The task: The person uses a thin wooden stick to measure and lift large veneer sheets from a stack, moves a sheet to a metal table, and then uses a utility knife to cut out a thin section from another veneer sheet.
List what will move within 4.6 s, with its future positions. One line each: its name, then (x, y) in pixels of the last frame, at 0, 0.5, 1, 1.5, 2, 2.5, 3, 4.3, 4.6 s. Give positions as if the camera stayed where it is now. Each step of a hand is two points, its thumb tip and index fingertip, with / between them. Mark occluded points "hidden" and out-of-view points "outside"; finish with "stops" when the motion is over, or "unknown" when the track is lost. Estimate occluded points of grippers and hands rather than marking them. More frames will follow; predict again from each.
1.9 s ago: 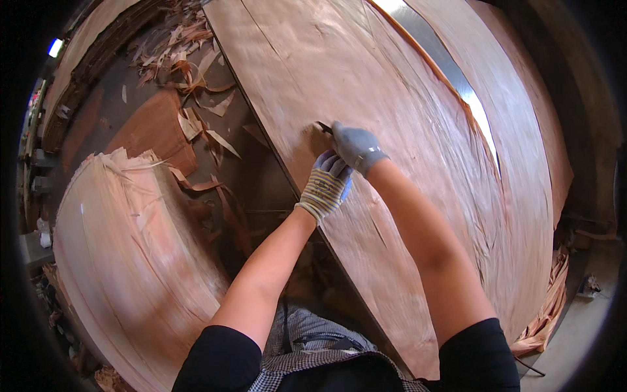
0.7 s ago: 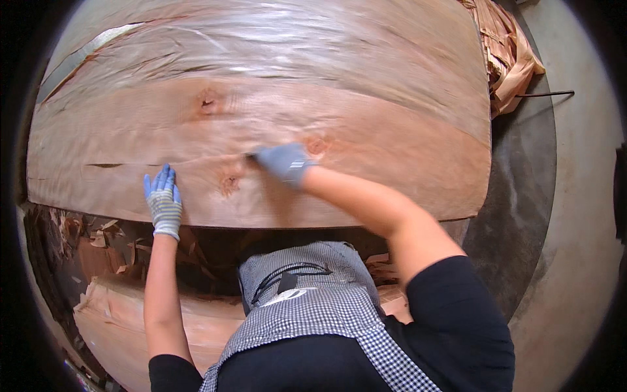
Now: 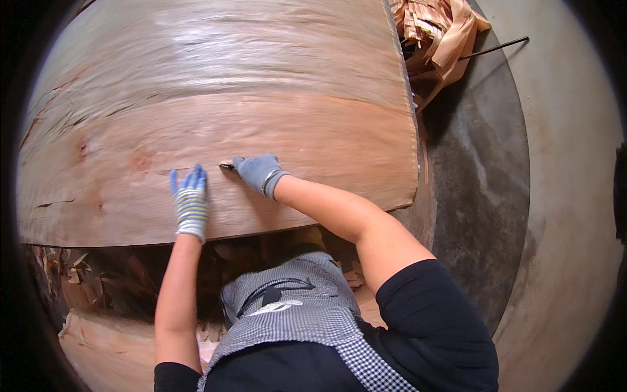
black utility knife: (227, 167) (433, 185) (382, 106) (400, 71) (431, 39) (383, 59) (379, 64) (487, 191) (518, 198)
long wood veneer strip: (186, 129) (186, 129) (202, 137) (177, 135) (165, 82) (131, 81) (153, 77) (234, 29) (234, 29)
left hand: (199, 188)/(202, 171) (188, 199)/(188, 177) (211, 195)/(195, 180) (220, 190)/(205, 176) (177, 95)/(157, 93) (176, 67)/(162, 61) (168, 90)/(168, 94) (474, 203)/(470, 192) (512, 211)/(511, 205)
right hand: (249, 169)/(250, 165) (436, 184)/(435, 180) (386, 114)/(385, 102) (408, 81)/(404, 71) (414, 41)/(414, 39) (394, 68)/(394, 64) (379, 75)/(378, 65) (482, 209)/(482, 198) (513, 207)/(522, 201)

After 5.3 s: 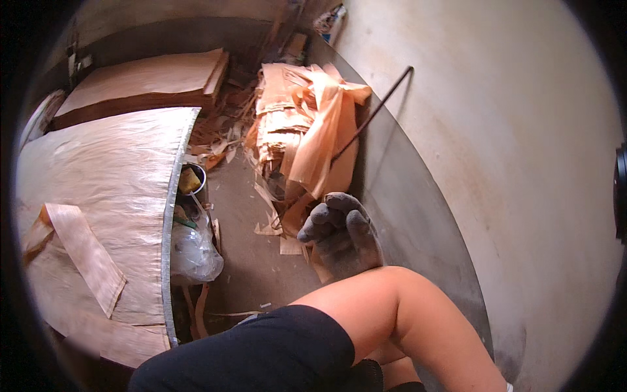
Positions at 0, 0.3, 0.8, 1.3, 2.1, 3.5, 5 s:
right hand: (423, 286)/(416, 275) (414, 225)/(407, 217) (365, 140)/(357, 132) (257, 91)/(245, 83) (204, 148)/(193, 144) (231, 186)/(219, 187) (243, 155)/(240, 153)

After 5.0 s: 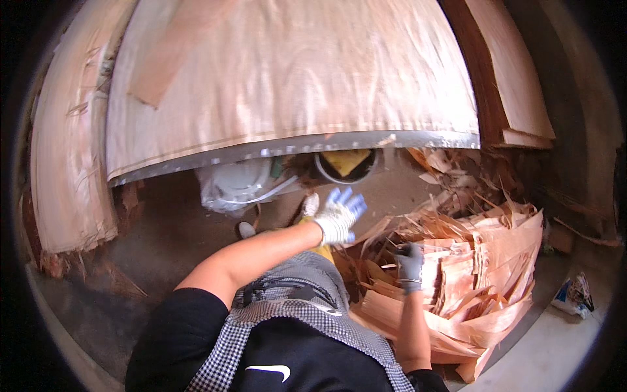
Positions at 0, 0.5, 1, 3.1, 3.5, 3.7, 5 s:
black utility knife: hidden (217, 244) (156, 149) (84, 86) (133, 33) (166, 5) outside
white tape strip: hidden (207, 233) (166, 198) (79, 109) (109, 78) (132, 48) hidden
left hand: (352, 237)/(363, 204) (198, 252)/(199, 248) (119, 163)/(115, 151) (75, 93)/(76, 89) (107, 46)/(112, 45) (130, 17)/(135, 16) outside
right hand: (398, 253)/(403, 247) (206, 231)/(204, 220) (152, 157)/(158, 160) (82, 92)/(86, 86) (126, 41)/(127, 43) (160, 10)/(160, 11) outside

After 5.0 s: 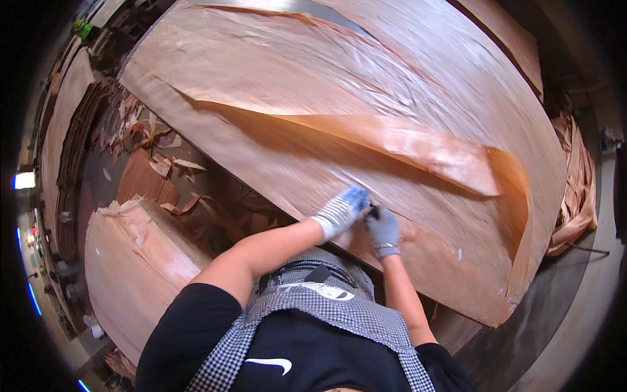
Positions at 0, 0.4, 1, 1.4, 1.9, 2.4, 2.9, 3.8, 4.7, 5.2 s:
black utility knife: (373, 210) (315, 202) (293, 140) (259, 143) (250, 153) (203, 118) (208, 112) (185, 88) (174, 87) (152, 70)
long wood veneer strip: (387, 137) (310, 117) (272, 107) (274, 112) (242, 88) (210, 65) (209, 82) (197, 33) (187, 65) (169, 39)
white tape strip: hidden (372, 244) (271, 185) (247, 176) (232, 174) (185, 138) (189, 138) (165, 112) (155, 110) (140, 91)
left hand: (357, 212)/(368, 198) (250, 119)/(251, 105) (250, 133)/(261, 125) (239, 147)/(250, 136) (192, 85)/(192, 70) (178, 81)/(185, 67) (190, 106)/(201, 101) (142, 107)/(148, 105) (157, 84)/(166, 80) (132, 61)/(137, 51)
right hand: (376, 211)/(379, 210) (311, 210)/(313, 208) (282, 145)/(285, 149) (256, 145)/(264, 150) (241, 160)/(245, 158) (197, 120)/(200, 123) (204, 112)/(209, 116) (179, 91)/(185, 91) (170, 87)/(174, 91) (147, 72)/(150, 77)

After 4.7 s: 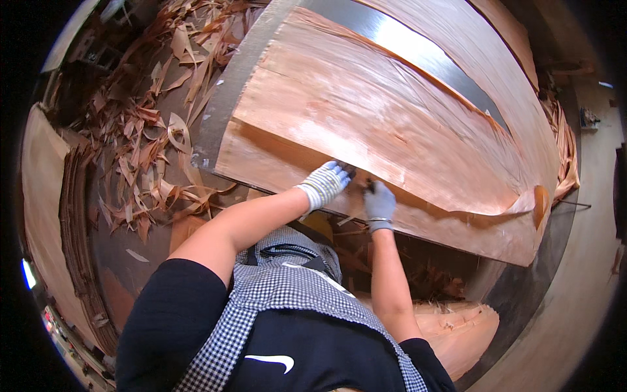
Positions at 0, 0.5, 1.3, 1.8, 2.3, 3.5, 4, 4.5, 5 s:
black utility knife: (370, 185) (297, 155) (284, 168) (395, 216) (475, 213) (507, 146) (508, 161) (513, 170) (506, 161)
long wood veneer strip: (377, 152) (376, 122) (404, 154) (439, 174) (423, 171) (479, 95) (442, 90) (426, 81) (418, 79)
white tape strip: (348, 220) (291, 196) (289, 202) (375, 249) (349, 198) (385, 106) (380, 115) (380, 111) (380, 121)
left hand: (340, 184)/(349, 174) (280, 155)/(289, 132) (253, 152)/(258, 135) (397, 186)/(412, 173) (394, 185)/(410, 162) (408, 59)/(415, 54) (405, 82)/(414, 76) (411, 90)/(420, 76) (416, 90)/(415, 68)
right hand: (362, 185)/(369, 189) (287, 159)/(291, 165) (288, 180)/(289, 178) (384, 218)/(379, 213) (466, 222)/(476, 206) (505, 148)/(508, 141) (506, 156)/(505, 154) (501, 154)/(501, 152) (504, 159)/(505, 156)

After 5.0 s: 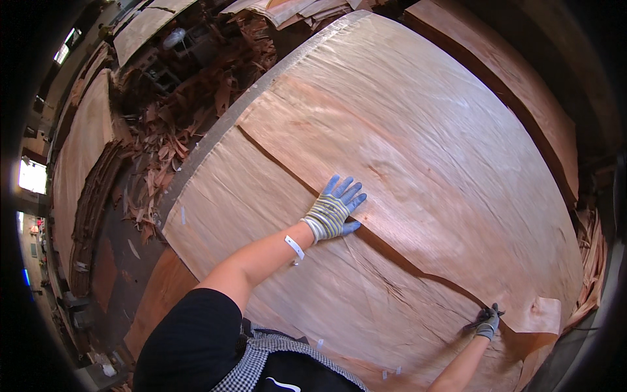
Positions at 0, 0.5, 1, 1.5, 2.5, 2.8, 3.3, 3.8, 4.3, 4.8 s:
black utility knife: (495, 309) (486, 295) (401, 168) (345, 107) (418, 164) (404, 154) (401, 149) (403, 149) (493, 230) (525, 299)
long wood veneer strip: (402, 201) (423, 217) (388, 181) (358, 170) (387, 196) (419, 216) (401, 205) (422, 217) (454, 237) (485, 270)
white tape strip: (295, 247) (297, 238) (314, 194) (280, 149) (264, 132) (316, 173) (141, 118) (321, 178) (378, 199) (432, 250)
left hand: (358, 222)/(365, 195) (357, 211)/(364, 186) (373, 161)/(375, 145) (306, 98)/(305, 86) (301, 97)/(297, 81) (387, 162)/(391, 146) (240, 30)/(249, 25) (389, 153)/(393, 144) (440, 185)/(440, 170) (480, 232)/(478, 222)
right hand: (492, 307)/(497, 302) (485, 289)/(478, 291) (396, 174)/(395, 175) (343, 113)/(350, 114) (423, 172)/(429, 171) (411, 161)/(414, 161) (409, 158)/(411, 156) (409, 157)/(412, 158) (496, 241)/(498, 237) (522, 301)/(524, 298)

